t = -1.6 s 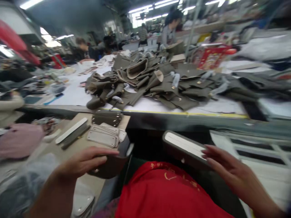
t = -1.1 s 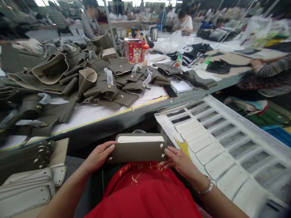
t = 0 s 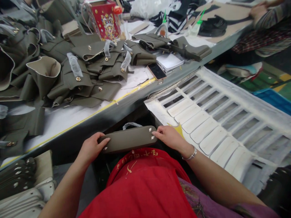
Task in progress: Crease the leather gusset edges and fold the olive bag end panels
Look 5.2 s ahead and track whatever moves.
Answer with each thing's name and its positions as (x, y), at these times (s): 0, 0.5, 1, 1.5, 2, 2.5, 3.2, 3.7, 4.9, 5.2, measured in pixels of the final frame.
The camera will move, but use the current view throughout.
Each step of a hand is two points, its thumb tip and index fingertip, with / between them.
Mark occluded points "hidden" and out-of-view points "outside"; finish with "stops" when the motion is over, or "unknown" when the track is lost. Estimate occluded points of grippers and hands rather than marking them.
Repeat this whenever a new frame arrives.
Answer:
olive studded base panel: (129, 139) (128, 141) (129, 140) (129, 140) (127, 140) (128, 139) (125, 140) (121, 140) (121, 140) (126, 140)
left hand: (108, 139)/(105, 138) (157, 145)/(152, 126) (156, 143)/(153, 127) (98, 143)/(98, 147) (97, 144)/(96, 149) (99, 143)/(98, 148) (100, 144)/(98, 148) (99, 143)/(97, 147) (114, 151)/(113, 132) (120, 153)/(119, 131)
right hand: (153, 132)/(158, 138) (154, 132)/(159, 138) (154, 132)/(159, 137) (150, 134)/(159, 139) (149, 135)/(158, 139) (148, 135)/(158, 139) (142, 131)/(151, 129) (101, 151)/(99, 136) (136, 150)/(128, 127) (136, 147)/(131, 129)

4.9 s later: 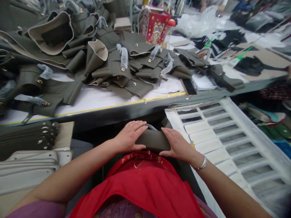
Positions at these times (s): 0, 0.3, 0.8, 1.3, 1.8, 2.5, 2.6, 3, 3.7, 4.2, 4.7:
left hand: (143, 146)/(147, 128) (144, 150)/(147, 129) (145, 151)/(150, 132) (145, 148)/(151, 135) (145, 149)/(148, 134) (132, 134)/(135, 127) (132, 133)/(131, 122) (131, 133)/(131, 128) (146, 141)/(142, 129) (143, 136)/(142, 130) (136, 138)/(136, 130)
right hand: (160, 153)/(160, 129) (160, 151)/(160, 132) (160, 152)/(161, 132) (161, 149)/(161, 132) (161, 148)/(156, 135) (169, 141)/(166, 129) (173, 141)/(171, 130) (175, 140)/(172, 134) (149, 142)/(150, 131) (163, 139)/(162, 135) (173, 143)/(169, 136)

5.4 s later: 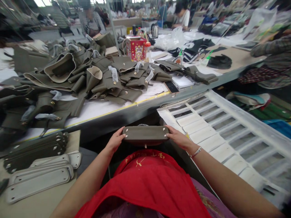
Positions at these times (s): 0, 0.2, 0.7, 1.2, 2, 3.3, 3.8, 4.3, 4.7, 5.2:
olive studded base panel: (145, 133) (146, 131) (141, 129) (145, 132) (147, 131) (104, 107) (123, 97) (157, 81) (188, 124) (208, 130)
olive leather bag body: (145, 143) (146, 142) (144, 141) (145, 142) (152, 143) (114, 123) (125, 115) (143, 102) (176, 128) (190, 132)
left hand: (127, 134)/(126, 127) (135, 134)/(129, 124) (138, 135)/(133, 124) (130, 131)/(130, 126) (156, 142)/(157, 119) (112, 123)/(106, 117) unknown
right hand: (167, 134)/(163, 126) (158, 135)/(159, 125) (139, 134)/(144, 128) (160, 130)/(158, 127) (173, 131)/(163, 135) (184, 133)/(181, 133) unknown

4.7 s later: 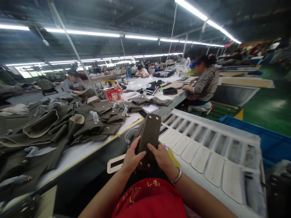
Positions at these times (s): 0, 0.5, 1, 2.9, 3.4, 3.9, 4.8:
olive studded base panel: (150, 138) (160, 138) (193, 148) outside outside hidden hidden
olive leather bag body: (145, 144) (153, 143) (181, 148) outside outside hidden hidden
left hand: (146, 153)/(141, 137) (159, 150)/(155, 138) (172, 145)/(181, 147) unknown
right hand: (149, 145)/(147, 142) (163, 141)/(159, 142) (196, 146)/(191, 147) outside outside unknown

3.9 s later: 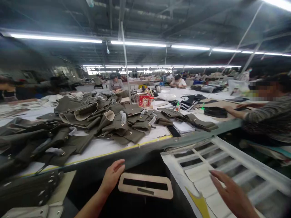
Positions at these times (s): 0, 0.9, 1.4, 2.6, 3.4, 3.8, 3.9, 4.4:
olive leather bag body: (128, 136) (129, 135) (133, 143) (113, 138) (131, 164) (127, 182) (134, 186) (136, 188)
left hand: (125, 166)/(125, 161) (122, 147)/(125, 142) (130, 154)/(131, 153) (99, 129)/(113, 129) (118, 138)/(120, 130) unknown

